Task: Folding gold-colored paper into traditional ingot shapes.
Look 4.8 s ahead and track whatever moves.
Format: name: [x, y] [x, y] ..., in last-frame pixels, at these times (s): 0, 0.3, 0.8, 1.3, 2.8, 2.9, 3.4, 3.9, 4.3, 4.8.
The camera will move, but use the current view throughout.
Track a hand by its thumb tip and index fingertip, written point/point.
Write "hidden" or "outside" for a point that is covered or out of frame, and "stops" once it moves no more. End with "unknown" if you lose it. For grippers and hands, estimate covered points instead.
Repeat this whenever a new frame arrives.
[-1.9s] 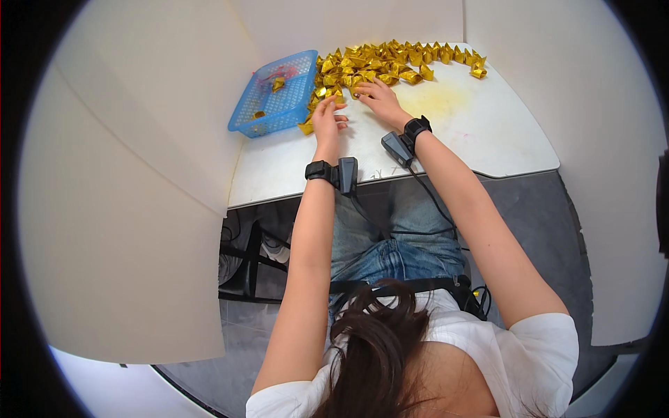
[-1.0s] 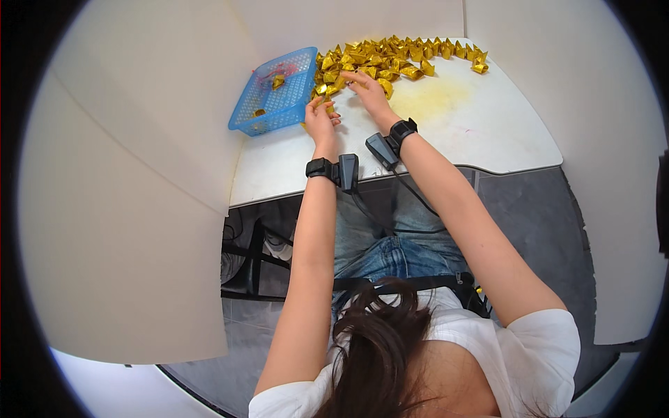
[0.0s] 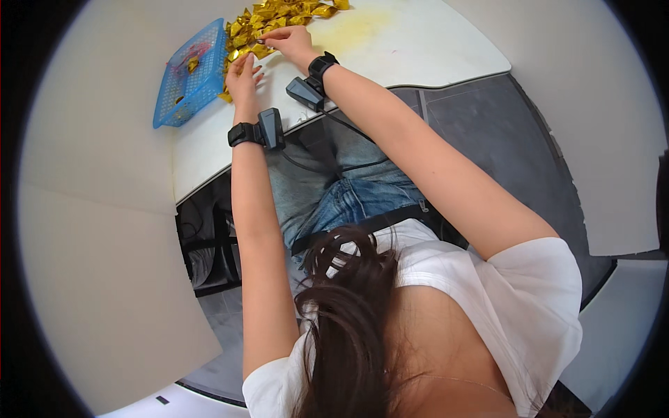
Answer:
gold foil paper ingot: [259, 49] [265, 52] [265, 47] [261, 48] [261, 33] [261, 36] [267, 41] [262, 51] [260, 52] [257, 46]
left hand: [252, 54]/[249, 54] [266, 34]/[263, 31] [475, 234]/[500, 246] [446, 204]/[460, 206] [266, 42]/[252, 44] [270, 43]/[262, 47] [266, 42]/[271, 45] [263, 43]/[271, 48] [260, 44]/[268, 48] [263, 42]/[261, 40]
right hand: [265, 42]/[262, 37] [266, 42]/[264, 38] [268, 41]/[266, 36] [265, 45]/[263, 40] [277, 30]/[274, 25] [279, 34]/[276, 26] [287, 32]/[276, 24] [276, 47]/[262, 40] [274, 51]/[262, 40] [272, 44]/[266, 35]

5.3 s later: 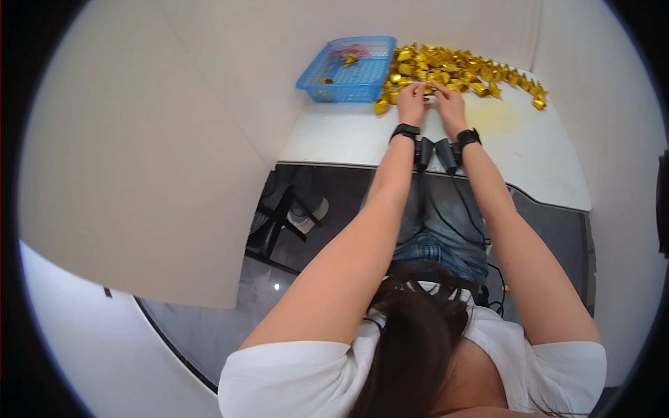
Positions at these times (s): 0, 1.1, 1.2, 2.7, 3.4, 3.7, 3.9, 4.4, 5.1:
left hand: [424, 82]/[426, 87] [423, 87]/[419, 95] [424, 87]/[420, 95] [401, 83]/[402, 81] [397, 79]/[394, 76] [415, 89]/[402, 80] [411, 88]/[397, 80] [405, 85]/[405, 89] [404, 83]/[404, 88]
right hand: [435, 91]/[433, 82] [437, 96]/[439, 93] [438, 97]/[440, 93] [439, 89]/[438, 88] [453, 85]/[451, 88] [452, 84]/[450, 87] [450, 85]/[450, 86] [444, 87]/[443, 90] [442, 87]/[437, 80]

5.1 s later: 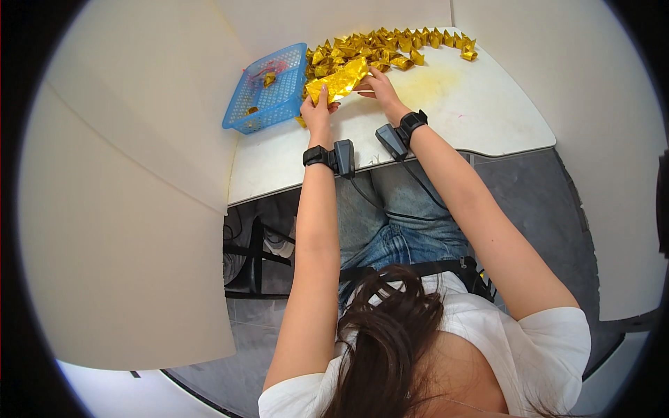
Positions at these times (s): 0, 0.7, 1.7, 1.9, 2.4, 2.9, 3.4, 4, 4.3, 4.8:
left hand: [325, 85]/[327, 89] [331, 83]/[332, 85] [342, 92]/[332, 81] [344, 93]/[335, 84] [337, 94]/[333, 87] [331, 95]/[329, 87] [332, 92]/[321, 83] [330, 89]/[327, 87] [325, 87]/[329, 89] [316, 86]/[323, 87]
right hand: [363, 75]/[358, 69] [357, 75]/[360, 76] [355, 79]/[357, 79] [354, 81]/[355, 81] [353, 84]/[352, 80] [367, 69]/[350, 77] [351, 94]/[345, 81] [350, 94]/[348, 83] [350, 94]/[348, 86] [350, 91]/[351, 89]

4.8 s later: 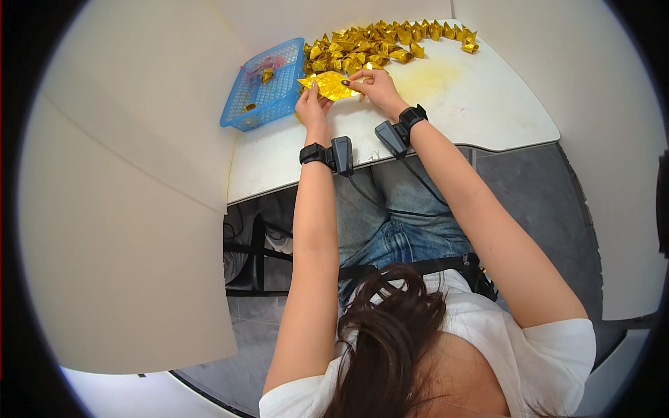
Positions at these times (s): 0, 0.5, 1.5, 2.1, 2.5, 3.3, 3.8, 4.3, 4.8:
gold foil paper ingot: [330, 86] [333, 81] [340, 81] [338, 83] [344, 90] [340, 91] [336, 92] [338, 93] [343, 90]
left hand: [314, 81]/[321, 82] [323, 81]/[324, 82] [341, 95]/[342, 91] [334, 91]/[329, 75] outside/[201, 415] outside outside outside outside

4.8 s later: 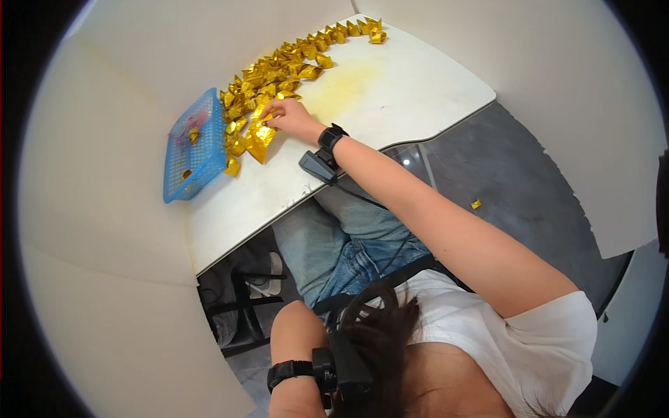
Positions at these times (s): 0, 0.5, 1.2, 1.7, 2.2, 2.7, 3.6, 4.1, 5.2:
right hand: [266, 126]/[261, 121] [267, 125]/[263, 121] [265, 129]/[260, 125] [267, 126]/[261, 123] [266, 127]/[259, 125] [269, 124]/[263, 121] [265, 117]/[260, 111] [265, 119]/[268, 97] [264, 125]/[264, 116]

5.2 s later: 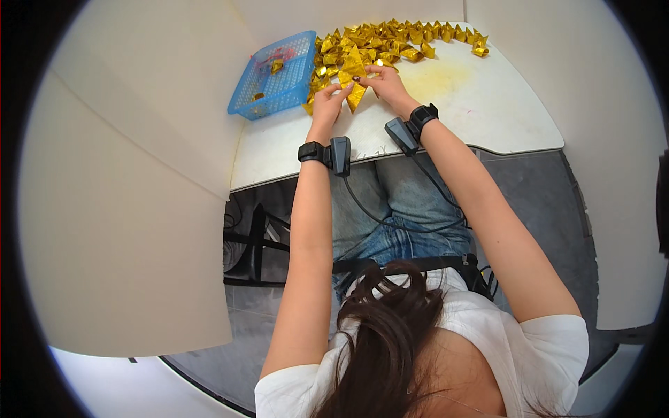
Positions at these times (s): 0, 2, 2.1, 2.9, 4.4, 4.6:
gold foil paper ingot: [353, 82] [340, 84] [339, 84] [341, 82] [335, 86] [336, 85]
left hand: [351, 86]/[349, 89] [342, 86]/[338, 82] [341, 85]/[337, 82] [342, 83]/[342, 84] [335, 81]/[335, 82] [335, 81]/[336, 81]
right hand: [359, 81]/[360, 73] [358, 87]/[351, 76] [357, 87]/[350, 76] [358, 87]/[353, 79] [354, 98]/[340, 77] [354, 96]/[344, 77]

